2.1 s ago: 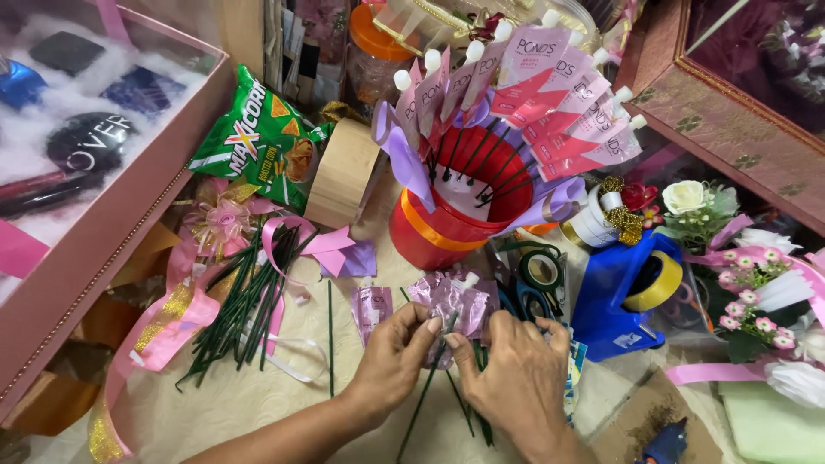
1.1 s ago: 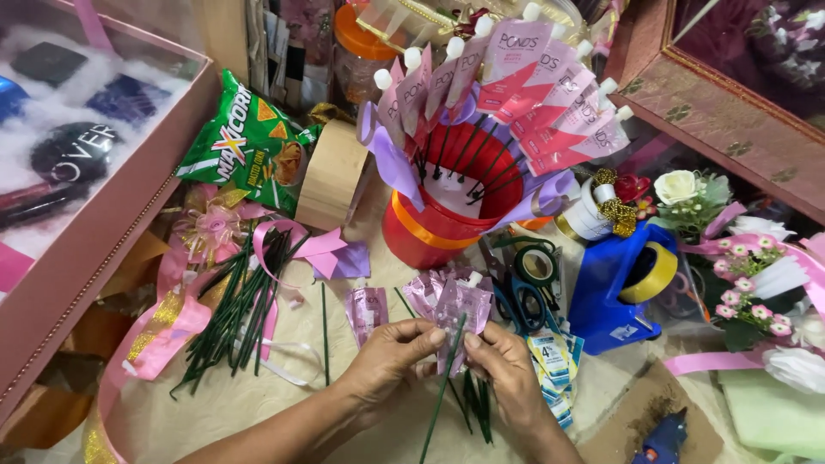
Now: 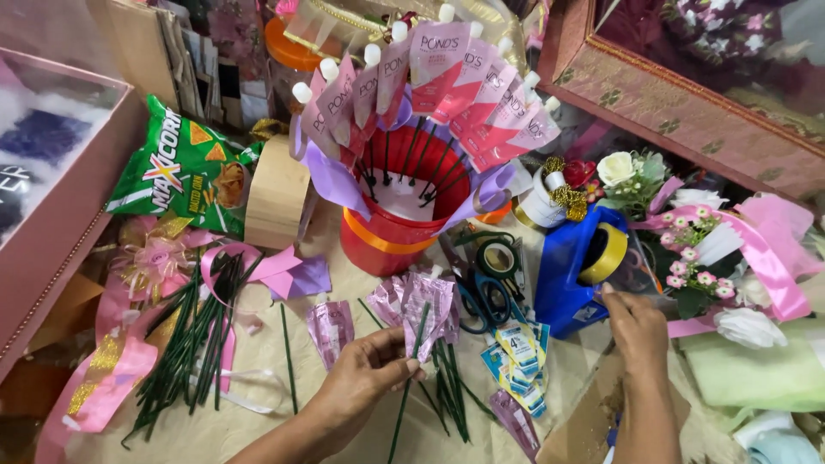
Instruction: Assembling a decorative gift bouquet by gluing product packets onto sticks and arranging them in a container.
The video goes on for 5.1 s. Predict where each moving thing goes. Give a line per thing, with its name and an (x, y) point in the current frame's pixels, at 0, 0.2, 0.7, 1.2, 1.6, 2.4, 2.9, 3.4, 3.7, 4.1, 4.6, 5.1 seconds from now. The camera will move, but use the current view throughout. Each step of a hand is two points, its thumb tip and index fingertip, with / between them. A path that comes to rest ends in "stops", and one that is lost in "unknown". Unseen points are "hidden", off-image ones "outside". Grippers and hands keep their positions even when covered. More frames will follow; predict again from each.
pink sachet on a green stick: (427, 313) (427, 311) (427, 313) (428, 313) (426, 312) (426, 306) (427, 305) (424, 303) (425, 304) (424, 304) (413, 295) (417, 308)
left hand: (417, 361)/(424, 339) (415, 360)/(423, 340) (418, 364)/(417, 341) (418, 365)/(416, 339) (418, 364)/(418, 342) (413, 360)/(424, 327) (417, 365)/(429, 339) (413, 364)/(434, 335) (413, 341)/(414, 360) (404, 338)/(411, 342) (400, 326)/(412, 329) (415, 348)/(421, 353)
right hand: (607, 287)/(602, 296) (611, 287)/(603, 293) (607, 307)/(599, 315) (597, 308)/(594, 334) (598, 311)/(595, 331) (447, 351)/(451, 362) (427, 345)/(432, 351) (426, 342)/(427, 345) (422, 350)/(425, 352) (415, 345)/(424, 348) (417, 328)/(443, 336) (420, 350)/(423, 368)

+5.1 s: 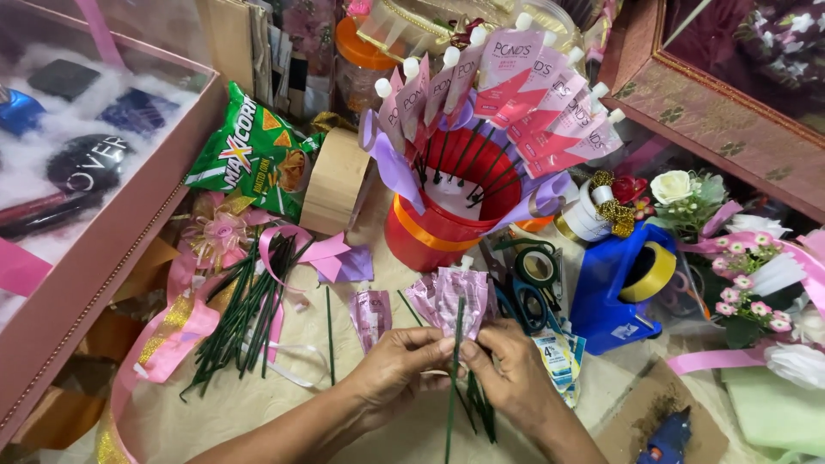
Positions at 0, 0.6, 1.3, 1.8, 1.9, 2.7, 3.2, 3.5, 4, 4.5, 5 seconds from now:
pink sachet on a green stick: (460, 304) (455, 307) (443, 325) (442, 333) (444, 334) (457, 319) (444, 312) stops
green floral stick: (415, 316) (415, 316) (415, 316) (415, 316) (415, 316) (415, 316) (415, 316) (415, 316) (415, 316) (445, 350) (439, 359)
left hand: (454, 344)/(459, 349) (462, 353)/(463, 343) (458, 337)/(468, 332) (433, 300)/(444, 285) (432, 299)/(443, 282) (439, 319)/(434, 286) (376, 305)/(358, 269) (364, 308)/(371, 266) (375, 315)/(384, 280) (434, 315)/(439, 321) (436, 315)/(444, 340)
right hand: (462, 345)/(461, 363) (467, 392)/(452, 415) (467, 396)/(469, 403) (464, 401)/(466, 400) (464, 398)/(463, 402) (470, 398)/(454, 401) (476, 378)/(476, 356) (472, 381)/(479, 355) (436, 378)/(442, 375) (465, 375)/(467, 367) (460, 386)/(450, 361)

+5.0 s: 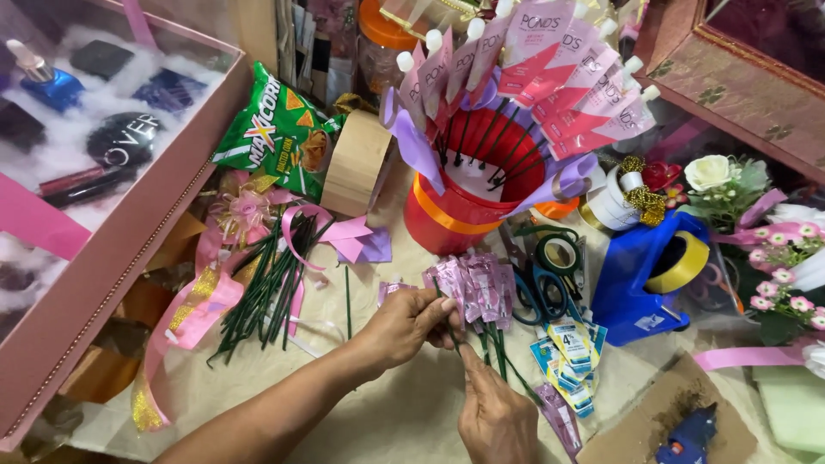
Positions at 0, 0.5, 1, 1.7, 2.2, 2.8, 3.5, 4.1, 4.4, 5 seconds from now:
pink sachet with white cap: (392, 294) (392, 294) (392, 294) (473, 341) (592, 369) (560, 346) (557, 342) (553, 341) (552, 337) (525, 323)
green floral stick: (348, 316) (351, 326) (310, 310) stops
green floral stick: (454, 340) (461, 359) (469, 377) stops
left hand: (452, 299)/(459, 324) (364, 325)/(361, 314) (345, 306)/(356, 287) (432, 334)/(438, 317) (523, 357)/(532, 355) (501, 349)/(510, 348) (502, 353)/(514, 350) (500, 351)/(511, 348) (503, 349)/(515, 342) (494, 337)/(494, 327)
right hand: (475, 371)/(466, 345) (476, 377)/(471, 331) (457, 387)/(458, 347) (491, 381)/(481, 354) (561, 372)/(557, 382) (669, 291)/(660, 298) (665, 335)/(657, 344) (658, 326)/(650, 357) (659, 326)/(657, 363) (602, 352)/(588, 375)

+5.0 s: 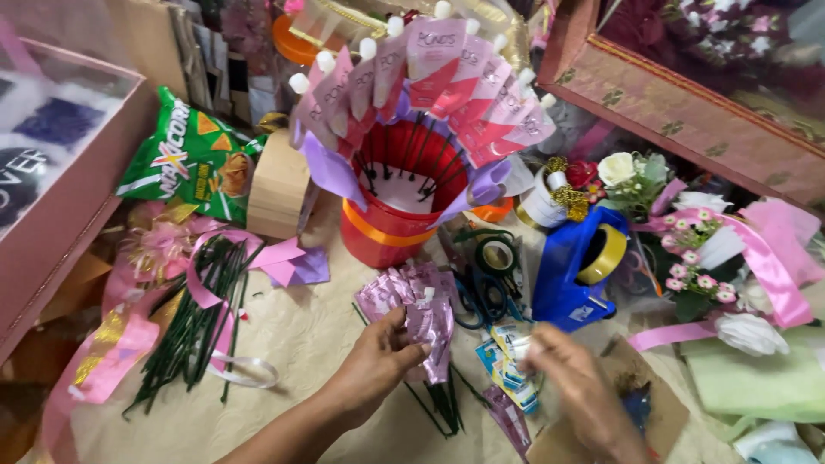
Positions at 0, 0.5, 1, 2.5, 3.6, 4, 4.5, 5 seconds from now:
pink sachet with white cap: (429, 330) (421, 327) (420, 327) (408, 325) (409, 322) (409, 320) (416, 328) (428, 371)
left hand: (430, 343)/(430, 333) (417, 321)/(427, 324) (417, 325)/(428, 322) (414, 322)/(405, 325) (409, 300)/(409, 289) (424, 316)/(416, 305) (424, 320)/(410, 313) (424, 342)/(440, 342)
right hand: (532, 345)/(522, 370) (433, 333)/(445, 355) (430, 327)/(447, 352) (418, 341)/(427, 357) (423, 341)/(439, 368) (427, 337)/(412, 345) (460, 331)/(445, 338) (474, 375)/(474, 387)

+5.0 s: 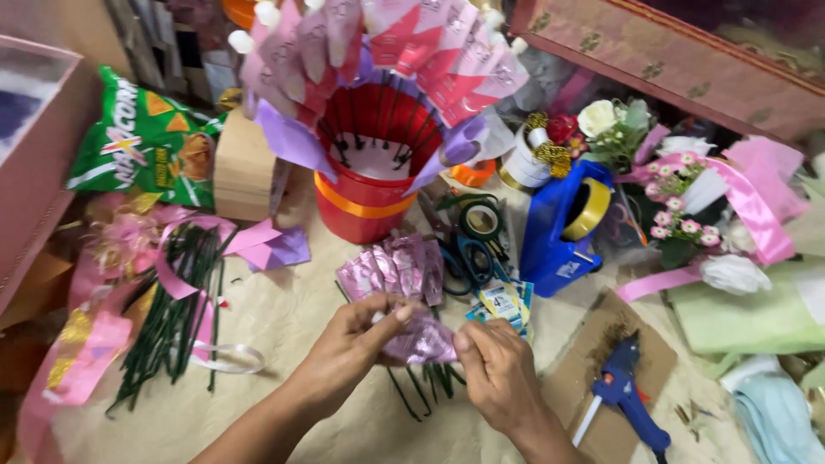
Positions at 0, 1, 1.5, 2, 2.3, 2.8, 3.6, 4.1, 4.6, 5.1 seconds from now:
pink sachet with white cap: (419, 338) (436, 342) (436, 347) (437, 352) (437, 353) (440, 356) (356, 286) (333, 277) (327, 264) (332, 272)
green floral stick: (393, 380) (393, 380) (393, 380) (393, 380) (393, 380) (393, 380) (393, 380) (393, 380) (360, 344) (355, 367)
blue hot glue gun: (620, 389) (609, 411) (501, 404) (512, 386) (517, 381) (530, 375) (629, 362) (618, 361) stops
left hand: (412, 309)/(428, 308) (418, 354)/(429, 331) (421, 366)/(431, 332) (424, 371)/(435, 336) (425, 373)/(436, 337) (425, 376)/(439, 339) (335, 305)/(351, 270) (310, 285)/(325, 256) (296, 276)/(311, 245) (303, 282)/(322, 255)
right hand: (465, 337)/(467, 350) (581, 437)/(587, 418) (499, 427)/(506, 403) (509, 409)/(518, 404) (515, 403)/(524, 408) (530, 401)/(541, 394) (640, 387)/(665, 349) (380, 352)/(390, 350) (411, 369)/(414, 365) (408, 383)/(408, 377)

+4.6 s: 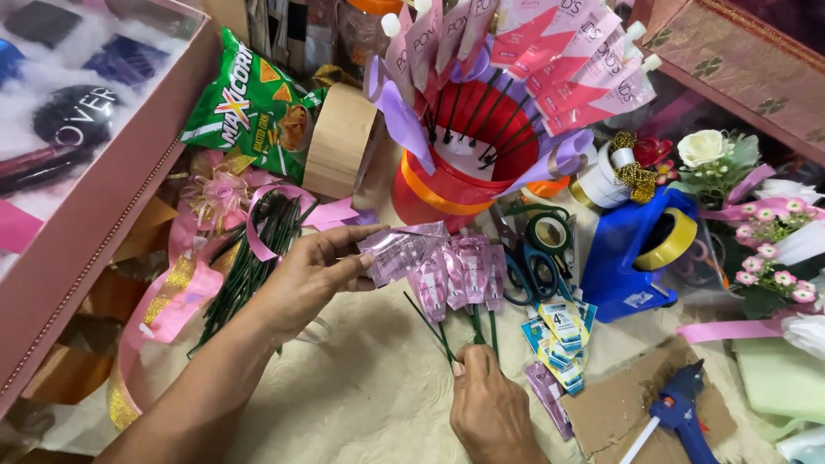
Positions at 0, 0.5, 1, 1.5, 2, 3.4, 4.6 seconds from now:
pink sachet with white cap: (404, 251) (406, 260) (427, 314) (427, 322) (428, 323) (429, 291) (439, 292)
green floral stick: (438, 338) (425, 359) (471, 328) (455, 318) (459, 315) (464, 308) (490, 341)
left hand: (374, 258)/(389, 230) (379, 265)/(397, 241) (393, 300)/(425, 285) (394, 311)/(429, 295) (396, 312)/(430, 296) (430, 318)/(442, 300) (467, 336)/(450, 311)
right hand: (458, 368)/(461, 364) (452, 381)/(452, 375) (527, 349)/(521, 352) (510, 341)/(506, 345) (509, 342)/(503, 343) (500, 357)/(478, 321) (462, 372)/(459, 363)

